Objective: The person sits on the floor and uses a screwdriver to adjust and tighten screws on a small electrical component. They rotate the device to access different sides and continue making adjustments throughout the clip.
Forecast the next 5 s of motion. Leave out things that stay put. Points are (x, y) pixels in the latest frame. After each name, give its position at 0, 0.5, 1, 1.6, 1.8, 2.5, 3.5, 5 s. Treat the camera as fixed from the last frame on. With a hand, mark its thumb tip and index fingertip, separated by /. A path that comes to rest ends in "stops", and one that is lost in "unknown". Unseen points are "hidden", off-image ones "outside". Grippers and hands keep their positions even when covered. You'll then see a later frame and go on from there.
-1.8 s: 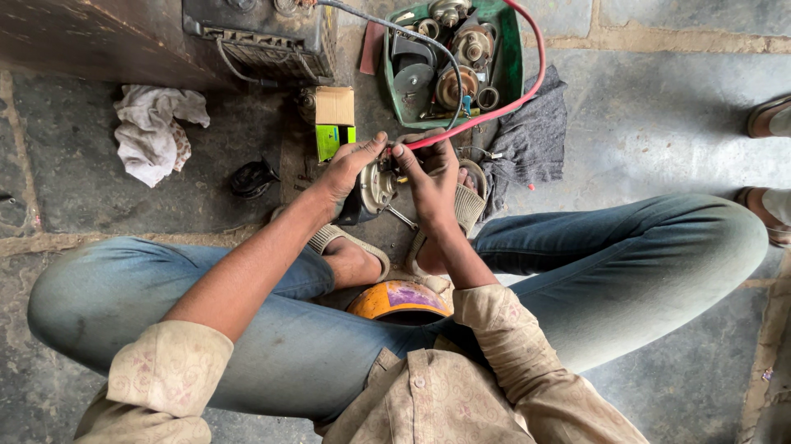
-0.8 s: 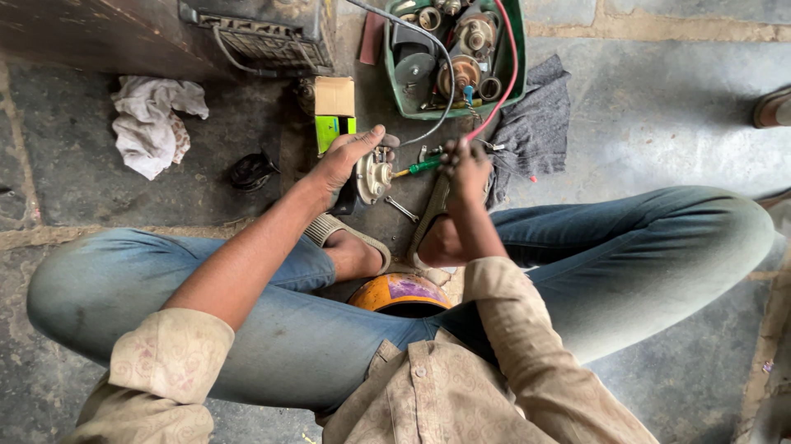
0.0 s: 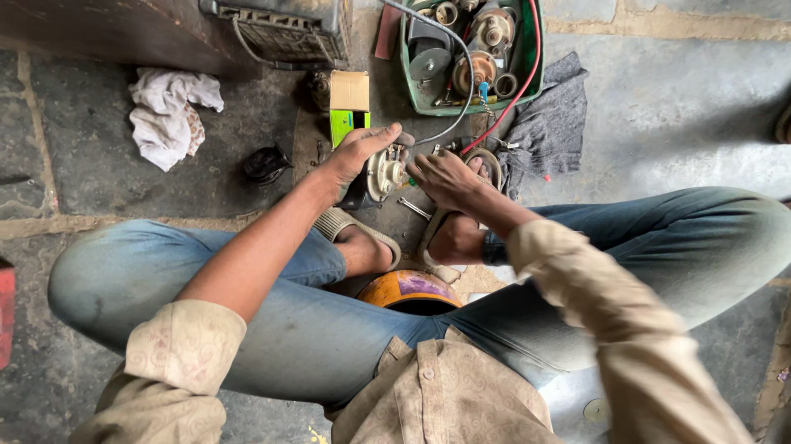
green and yellow screwdriver: (412, 181) (477, 207) (468, 205) (469, 206) (468, 206) (459, 212) (453, 224) (456, 127)
red cable: (533, 74) (533, 74) (533, 74) (533, 74) (533, 74) (533, 74) (533, 74) (552, 78)
grey cable: (465, 49) (465, 63) (467, 67) (466, 64) (466, 64) (463, 67) (467, 69) (459, 41)
left hand: (401, 120)/(417, 141) (395, 127)/(408, 147) (392, 130)/(405, 150) (391, 129)/(404, 147) (392, 129)/(404, 147) (395, 138)/(404, 154) (398, 144)/(404, 157) (398, 127)/(410, 147)
right hand: (415, 181)/(391, 150) (498, 222)/(501, 201) (492, 226)/(492, 198) (490, 225)/(493, 201) (491, 224)/(494, 200) (490, 231)/(490, 207) (469, 231)/(474, 243) (411, 128)/(415, 125)

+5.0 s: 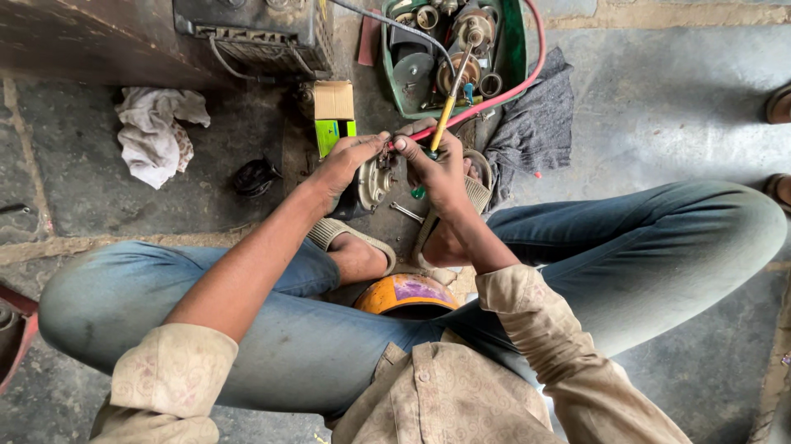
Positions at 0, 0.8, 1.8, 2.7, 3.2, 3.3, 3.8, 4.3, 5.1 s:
green and yellow screwdriver: (439, 133) (435, 133) (479, 165) (443, 233) (445, 234) (444, 234) (444, 233) (443, 233) (449, 215)
red cable: (530, 80) (530, 79) (535, 58) stops
grey cable: (439, 46) (442, 49) (438, 54) (442, 73) stops
right hand: (395, 135)/(400, 132) (389, 130)/(394, 129) (455, 157)/(460, 144) (467, 249)/(459, 231) (465, 243)/(461, 232) (465, 244)/(462, 232) (464, 243)/(460, 233) (463, 245)/(462, 236) (480, 239)/(468, 221)

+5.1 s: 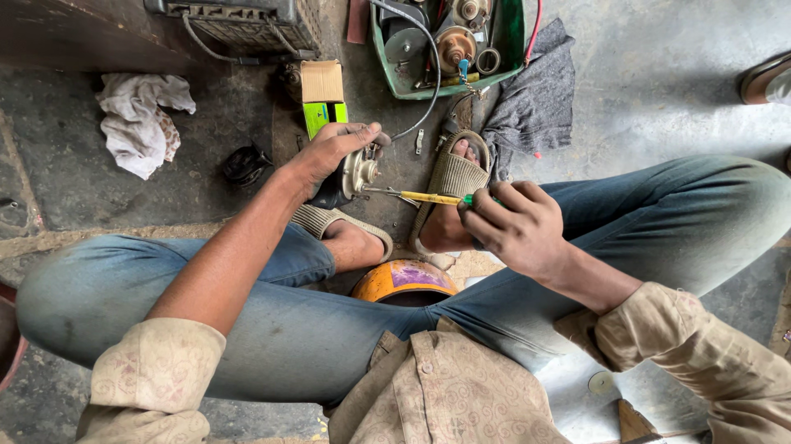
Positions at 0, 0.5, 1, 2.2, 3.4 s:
green and yellow screwdriver: (445, 200) (448, 187) (439, 197) (546, 34) (429, 125)
red cable: (535, 30) (535, 30) (535, 30) outside (543, 52)
grey cable: (436, 53) (439, 51) (431, 52) (420, 22) (421, 18)
left hand: (377, 127)/(386, 147) (370, 118)/(383, 139) (370, 126)/(378, 145) (391, 119)/(403, 139) (377, 110)/(392, 141)
right hand: (477, 224)/(464, 206) (478, 210)/(469, 192) (473, 238)/(462, 196) (513, 11)/(549, 12) (374, 116)/(384, 119)

